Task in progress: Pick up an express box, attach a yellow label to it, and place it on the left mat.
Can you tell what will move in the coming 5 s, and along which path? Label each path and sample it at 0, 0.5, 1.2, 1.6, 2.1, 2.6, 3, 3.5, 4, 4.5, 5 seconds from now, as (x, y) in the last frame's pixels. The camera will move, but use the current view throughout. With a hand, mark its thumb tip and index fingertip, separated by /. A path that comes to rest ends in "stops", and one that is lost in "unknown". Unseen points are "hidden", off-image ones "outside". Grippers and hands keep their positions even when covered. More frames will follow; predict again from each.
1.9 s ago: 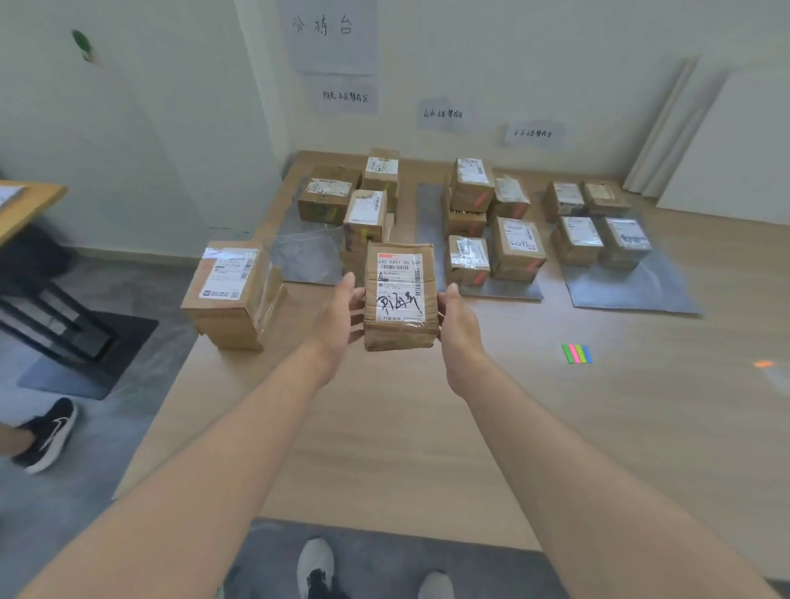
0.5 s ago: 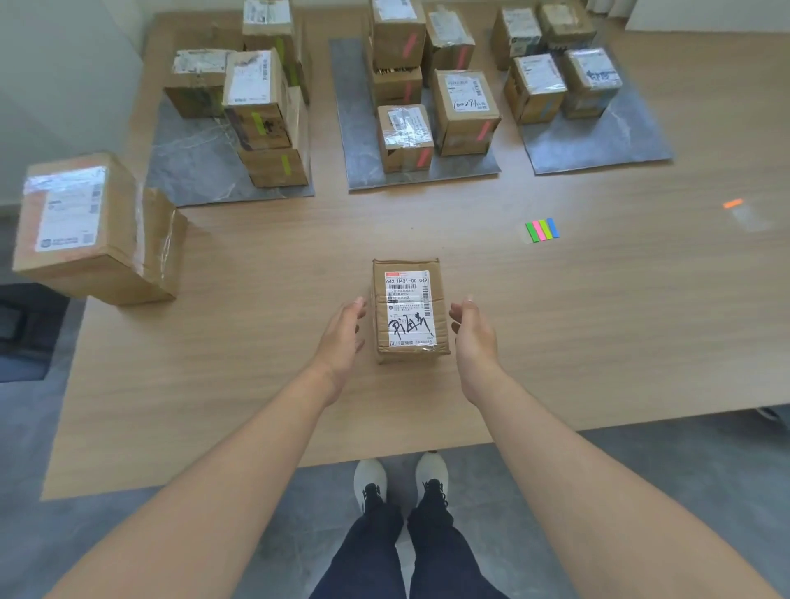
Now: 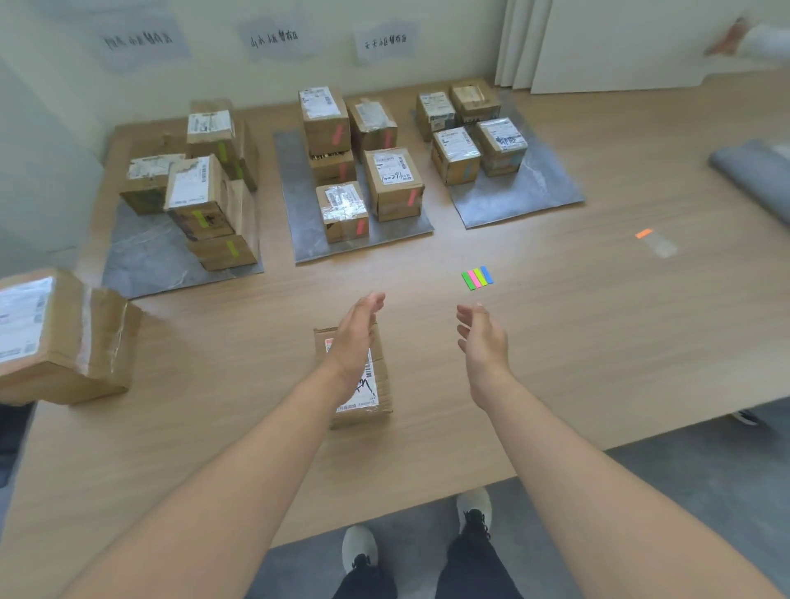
yellow sticky label: hidden hidden (481, 272) (480, 274) (481, 272) (484, 241) (455, 267) (369, 339) (373, 438) (381, 429) (286, 283)
left hand: (377, 295)/(389, 294) (467, 260)/(473, 264) (496, 287)/(480, 283) (496, 290)/(476, 284) (497, 297)/(483, 282) (476, 251)/(480, 262) (461, 269)/(457, 272) (363, 339)/(359, 339) (370, 438)/(369, 438) (376, 426)/(377, 423) (342, 440)/(341, 450)
right hand: (476, 310)/(454, 311) (522, 265)/(514, 273) (487, 284)/(480, 275) (483, 282)/(477, 273) (488, 264)/(477, 265) (497, 244)/(499, 231) (480, 265)/(468, 255) (407, 331)/(389, 318) (387, 417)/(375, 409) (383, 421)/(380, 414) (392, 417)/(389, 417)

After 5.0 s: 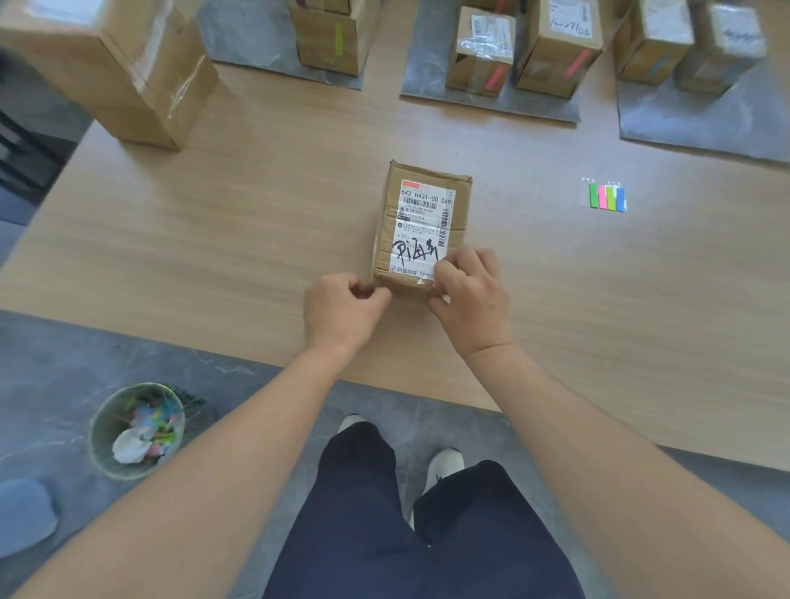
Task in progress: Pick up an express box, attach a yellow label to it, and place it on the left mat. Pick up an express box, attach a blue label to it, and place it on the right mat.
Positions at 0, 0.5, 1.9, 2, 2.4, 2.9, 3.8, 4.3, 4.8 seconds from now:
cardboard box with black scribble on its label: (422, 228) (427, 231) outside outside outside outside outside stops
yellow sticky label: (366, 105) outside stops
left hand: (382, 290)/(375, 301) (361, 235)/(394, 243) unknown
right hand: (446, 294)/(446, 289) (473, 242)/(466, 234) outside outside outside outside outside outside outside

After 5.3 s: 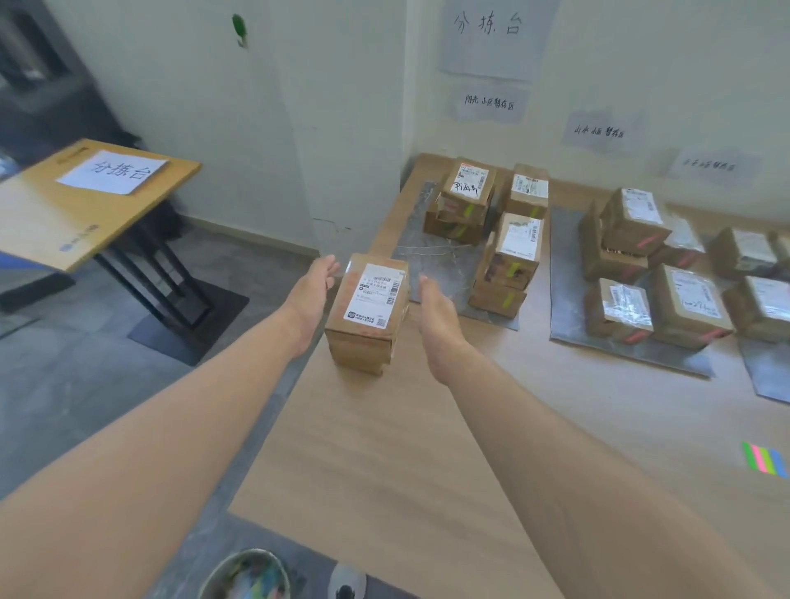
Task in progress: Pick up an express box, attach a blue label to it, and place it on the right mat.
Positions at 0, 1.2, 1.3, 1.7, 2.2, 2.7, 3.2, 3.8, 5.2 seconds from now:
cardboard box with orange print and white label: (369, 305) (490, 204) (536, 214) (735, 322) (708, 405) (636, 457) (621, 465) stops
left hand: (335, 258)/(342, 262) (395, 92)/(444, 159) (448, 106)/(494, 174) (764, 275)/(778, 328) (729, 378)/(755, 423) (633, 438)/(661, 466) (623, 440)/(628, 450) outside/(784, 450) outside
right hand: (428, 284)/(415, 287) (614, 185)/(578, 209) (702, 202)/(616, 215) outside outside (732, 490)/(712, 497) (720, 501)/(688, 505) outside (779, 471)/(776, 461)

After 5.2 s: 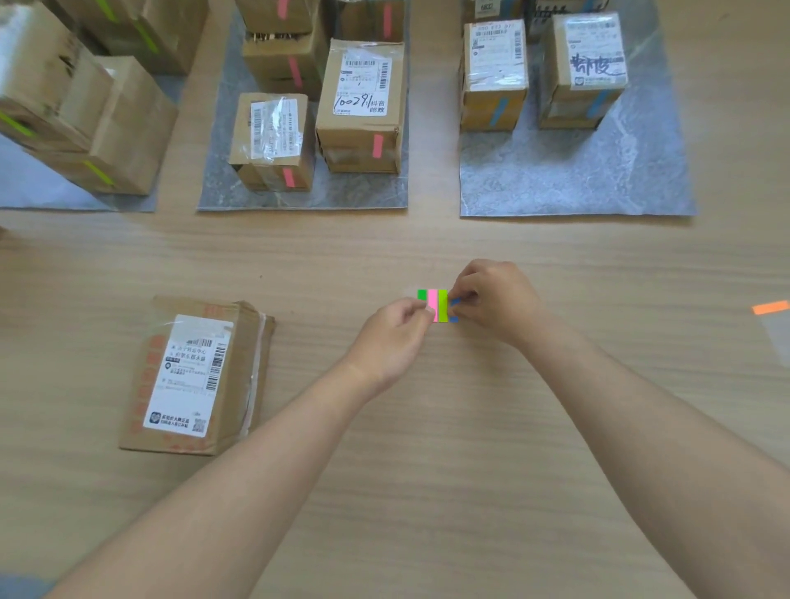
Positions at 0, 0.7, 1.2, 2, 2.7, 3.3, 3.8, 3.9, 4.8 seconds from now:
cardboard box with orange print and white label: (197, 375) (197, 375) (197, 375) (197, 375) (197, 375) (197, 375) (197, 375) (202, 378) (34, 331)
blue sticky label: (453, 306) (507, 257) (403, 301) (133, 429) (176, 475) (382, 167) outside stops
left hand: (434, 311)/(442, 324) (452, 352)/(457, 314) (399, 295)/(405, 308) (131, 436)/(120, 432) (173, 477)/(172, 478) (180, 471)/(181, 473) (83, 422)/(128, 404) (80, 417)/(138, 395) unknown
right hand: (455, 313)/(453, 301) (520, 258)/(517, 263) (418, 316)/(415, 313) (232, 422)/(198, 380) (193, 480)/(190, 434) (210, 465)/(204, 458) (146, 450)/(179, 441) (213, 414)/(223, 428) unknown

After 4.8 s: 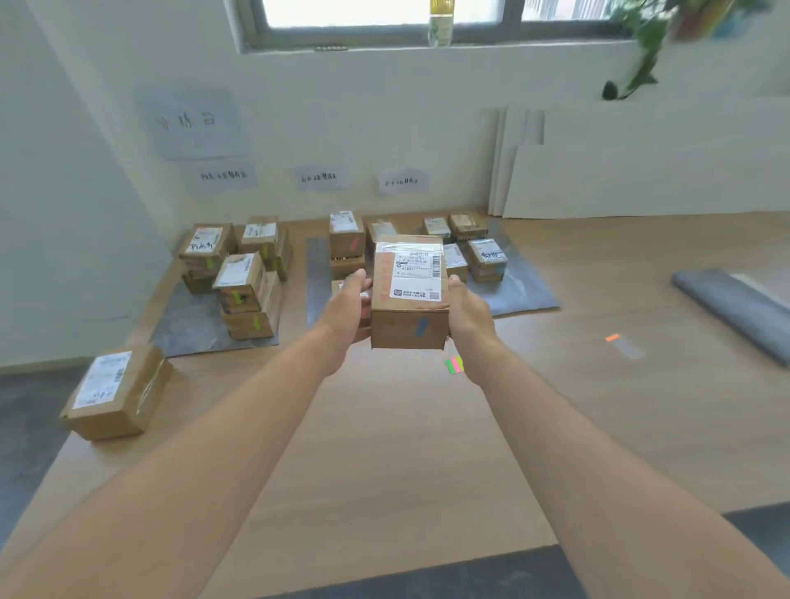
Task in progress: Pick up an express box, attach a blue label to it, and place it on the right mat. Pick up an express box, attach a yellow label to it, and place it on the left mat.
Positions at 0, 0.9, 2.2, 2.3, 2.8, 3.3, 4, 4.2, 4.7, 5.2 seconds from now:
cardboard box with orange print and white label: (410, 290) (477, 274) (441, 215) stops
left hand: (363, 272)/(388, 281) (460, 257)/(475, 262) (426, 212)/(436, 209) (425, 211)/(425, 212) (436, 183)/(431, 185) (484, 157)/(469, 168) (398, 210)/(386, 223) (282, 271)/(296, 270) (6, 354)/(59, 353) (10, 389)/(45, 381)
right hand: (453, 278)/(430, 291) (513, 264)/(497, 267) (469, 212)/(460, 212) (472, 211)/(466, 214) (485, 176)/(472, 185) (530, 153)/(512, 159) (456, 198)/(430, 205) (351, 242)/(330, 244) (140, 330)/(131, 331) (129, 366)/(113, 370)

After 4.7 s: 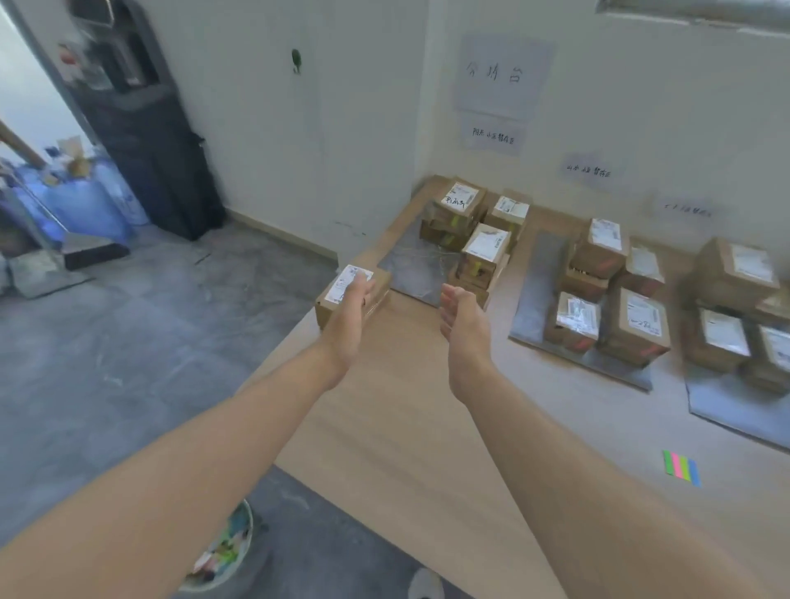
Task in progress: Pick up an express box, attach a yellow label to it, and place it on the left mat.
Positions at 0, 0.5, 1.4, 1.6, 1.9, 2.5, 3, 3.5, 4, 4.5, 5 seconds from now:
cardboard box marked A68: (351, 294) (351, 294) (379, 288) (415, 293) (486, 338) (542, 423) (535, 435) stops
left hand: (366, 270)/(377, 277) (315, 276)/(332, 279) (329, 250)/(353, 269) (366, 254)/(388, 274) (445, 302)/(464, 327) (518, 394)/(521, 417) (512, 413)/(515, 427) (603, 388)/(598, 390) (722, 445)/(707, 451) (708, 450)/(711, 457) (715, 449)/(688, 458)
right hand: (451, 293)/(437, 287) (385, 296)/(374, 294) (382, 285)/(370, 286) (425, 286)/(412, 290) (526, 355)/(499, 353) (592, 452)/(560, 454) (577, 463)/(555, 458) (689, 478)/(665, 460) (782, 514)/(763, 497) (725, 487)/(714, 465) (680, 480)/(679, 463)

